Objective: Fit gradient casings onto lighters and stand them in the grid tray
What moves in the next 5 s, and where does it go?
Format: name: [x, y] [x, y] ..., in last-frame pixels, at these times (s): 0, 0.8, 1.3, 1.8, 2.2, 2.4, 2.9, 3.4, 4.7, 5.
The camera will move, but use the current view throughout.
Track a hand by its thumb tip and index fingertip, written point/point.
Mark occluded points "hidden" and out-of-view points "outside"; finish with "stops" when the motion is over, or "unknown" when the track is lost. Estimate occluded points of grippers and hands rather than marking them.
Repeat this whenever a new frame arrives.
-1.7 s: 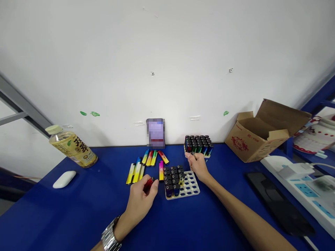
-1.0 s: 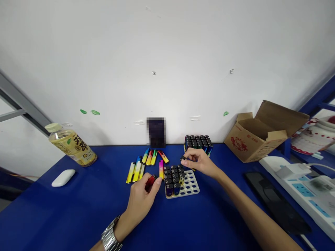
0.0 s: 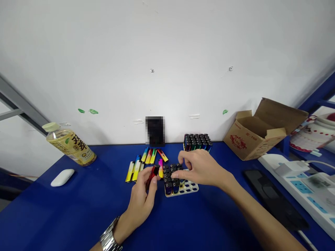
red-yellow gradient lighter: [152, 176] [185, 184] [184, 186] stops
red-yellow gradient lighter: [162, 155] [162, 155] [162, 155] [162, 155] [162, 155] [163, 156] [182, 150] [191, 158] [197, 158] [192, 155]
left hand: [155, 179]/[154, 168] [150, 178]/[147, 182] [154, 179]/[155, 173] [154, 179]/[154, 172] [152, 179]/[152, 176] [152, 176]/[153, 168] [154, 170]/[150, 182] [159, 164]/[154, 176] stops
right hand: [171, 181]/[181, 169] [188, 188]/[193, 189] [188, 192]/[190, 187] [159, 141]/[157, 130] [161, 152]/[166, 152] [164, 161]/[169, 158] [181, 151]/[181, 151] [191, 150]/[185, 159] [196, 149]/[196, 162] [194, 148]/[188, 154]

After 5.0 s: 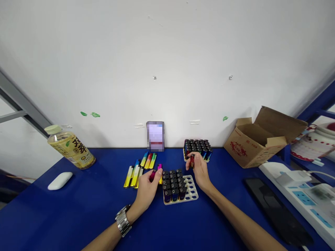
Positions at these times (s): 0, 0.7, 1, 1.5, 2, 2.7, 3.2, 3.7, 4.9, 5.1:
magenta-yellow gradient lighter: [152, 176] [153, 166] [154, 160] [189, 168] [186, 175] [187, 178] stops
red-yellow gradient lighter: [192, 162] [185, 171] [185, 171] hidden hidden hidden [185, 172] stops
blue-yellow gradient lighter: [135, 175] [135, 175] [135, 175] [135, 175] [135, 175] [135, 175] [135, 175] hidden [199, 151] [197, 160]
yellow gradient lighter: [128, 176] [128, 176] [128, 176] [128, 176] [128, 176] [128, 176] [128, 176] hidden [157, 152] [151, 162]
white-yellow gradient lighter: [140, 176] [140, 176] [140, 176] [140, 176] [140, 176] [140, 176] hidden hidden [160, 151] [154, 159]
right hand: [195, 154]/[188, 160] [186, 166]/[180, 170] [187, 165]/[180, 168] [189, 166]/[184, 167] [190, 161]/[186, 166] [190, 163]/[185, 166] [186, 163]/[180, 167] [185, 164]/[180, 168] [199, 146]/[196, 151] [196, 149]/[197, 165]

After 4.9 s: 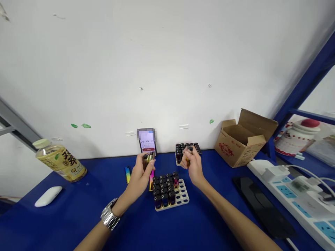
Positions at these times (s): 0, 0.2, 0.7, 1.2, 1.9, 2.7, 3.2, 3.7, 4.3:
blue-yellow gradient lighter: [187, 155] [187, 164] [187, 164] [182, 181] [180, 183] [178, 185] [178, 185] [178, 185] hidden
yellow gradient lighter: [147, 159] [142, 169] [143, 172] [143, 174] [146, 177] [172, 145] [188, 167] [186, 169] [188, 170]
white-yellow gradient lighter: [151, 158] [146, 166] [147, 171] [146, 172] [150, 173] [140, 169] [140, 176] [145, 166] [181, 186]
left hand: [153, 161]/[151, 155] [147, 167]/[144, 164] [149, 172]/[145, 168] [149, 172]/[147, 169] [150, 175]/[150, 169] [143, 168]/[147, 169] [140, 168]/[140, 186] [146, 164]/[148, 163] [182, 187]/[183, 190]
right hand: [187, 150]/[185, 155] [186, 153]/[187, 169] [186, 154]/[185, 168] [185, 175]/[186, 185] [157, 171]/[158, 168] [183, 141]/[183, 143] [186, 158]/[187, 162] [187, 157]/[182, 163] [188, 157]/[182, 163]

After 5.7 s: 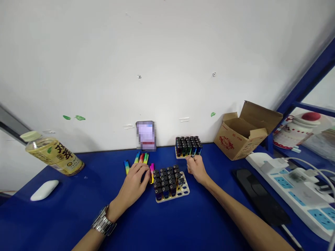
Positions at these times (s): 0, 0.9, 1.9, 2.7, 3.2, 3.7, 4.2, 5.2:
yellow gradient lighter: [192, 158] [182, 187] [178, 191] [178, 191] [178, 191] hidden hidden hidden
magenta-yellow gradient lighter: [152, 172] [147, 177] hidden hidden hidden [127, 142] [140, 154] [127, 157]
blue-yellow gradient lighter: [127, 167] [127, 167] hidden hidden hidden [134, 142] [173, 138] [174, 157]
red-yellow gradient lighter: [141, 158] [141, 158] hidden [144, 159] [142, 161] [128, 151] [143, 163] [129, 158]
green-yellow gradient lighter: [146, 159] [146, 159] [146, 159] hidden hidden hidden hidden [133, 163]
left hand: [149, 170]/[151, 171] [148, 178]/[149, 177] [142, 154]/[127, 159] [144, 163]/[138, 158] [141, 166]/[139, 157] [134, 156]/[138, 142] [145, 170]/[153, 148] [135, 157]/[131, 151]
right hand: [184, 156]/[192, 166] [179, 188]/[184, 191] [181, 210]/[177, 171] [177, 206]/[176, 179] [172, 202]/[172, 175] [154, 178]/[157, 150] [191, 130]/[175, 135] [173, 149]/[173, 161]

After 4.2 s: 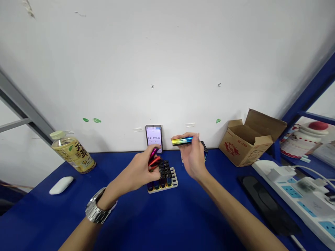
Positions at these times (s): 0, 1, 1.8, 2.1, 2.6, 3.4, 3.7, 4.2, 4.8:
magenta-yellow gradient lighter: [153, 153] [136, 158] [136, 158] [135, 157] [138, 148] [149, 149] [133, 149] [139, 154] [140, 154]
blue-yellow gradient lighter: [182, 141] [180, 160] [171, 160] [172, 162] stops
blue-yellow gradient lighter: hidden hidden hidden hidden [143, 147] [155, 149] [137, 147] [143, 152] [143, 152]
red-yellow gradient lighter: [155, 162] [138, 159] [138, 159] [136, 158] [135, 149] [146, 151] [130, 150] [138, 155] [138, 155]
green-yellow gradient lighter: hidden [142, 165] [143, 165] [143, 162] [151, 152] [181, 145] [184, 156] [183, 158] [176, 163]
left hand: [155, 170]/[162, 149] [143, 159]/[139, 152] [145, 158]/[141, 152] [146, 155]/[140, 150] [150, 147]/[142, 138] [161, 148]/[156, 144] [143, 145]/[137, 144] [148, 151]/[144, 150] [149, 151]/[145, 150]
right hand: [199, 133]/[183, 138] [179, 153]/[179, 164] [173, 156]/[169, 159] [175, 156]/[171, 163] [170, 158]/[168, 164] [182, 144]/[178, 145] [177, 153]/[185, 164] [177, 155]/[184, 164] [175, 160]/[173, 161]

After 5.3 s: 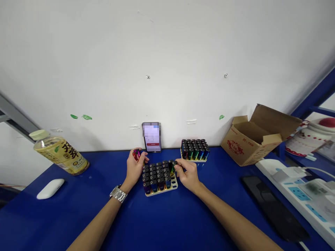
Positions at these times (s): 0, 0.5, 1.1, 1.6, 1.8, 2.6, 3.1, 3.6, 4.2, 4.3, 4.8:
magenta-yellow gradient lighter: [137, 154] [138, 155] [143, 150] [132, 148] [137, 153] [140, 154] [140, 155] [141, 154] [155, 153] [168, 160] [182, 151]
blue-yellow gradient lighter: [141, 152] [141, 152] [152, 151] [180, 155] [188, 156] [176, 162] [177, 173] [176, 170] [174, 174] stops
red-yellow gradient lighter: [135, 155] [136, 156] [139, 152] [130, 151] [135, 155] [138, 157] [138, 157] [138, 156] [148, 156] [160, 163] [147, 156]
left hand: [147, 151]/[142, 149] [147, 151]/[143, 149] [156, 147]/[151, 142] [143, 144]/[140, 143] [146, 149]/[143, 152] [148, 151]/[146, 156] [148, 151]/[145, 157] [148, 151]/[145, 155] [162, 150]/[166, 148] [175, 159]/[177, 156] [155, 149]/[149, 166]
right hand: [176, 164]/[173, 167] [175, 165]/[172, 169] [164, 164]/[164, 163] unknown

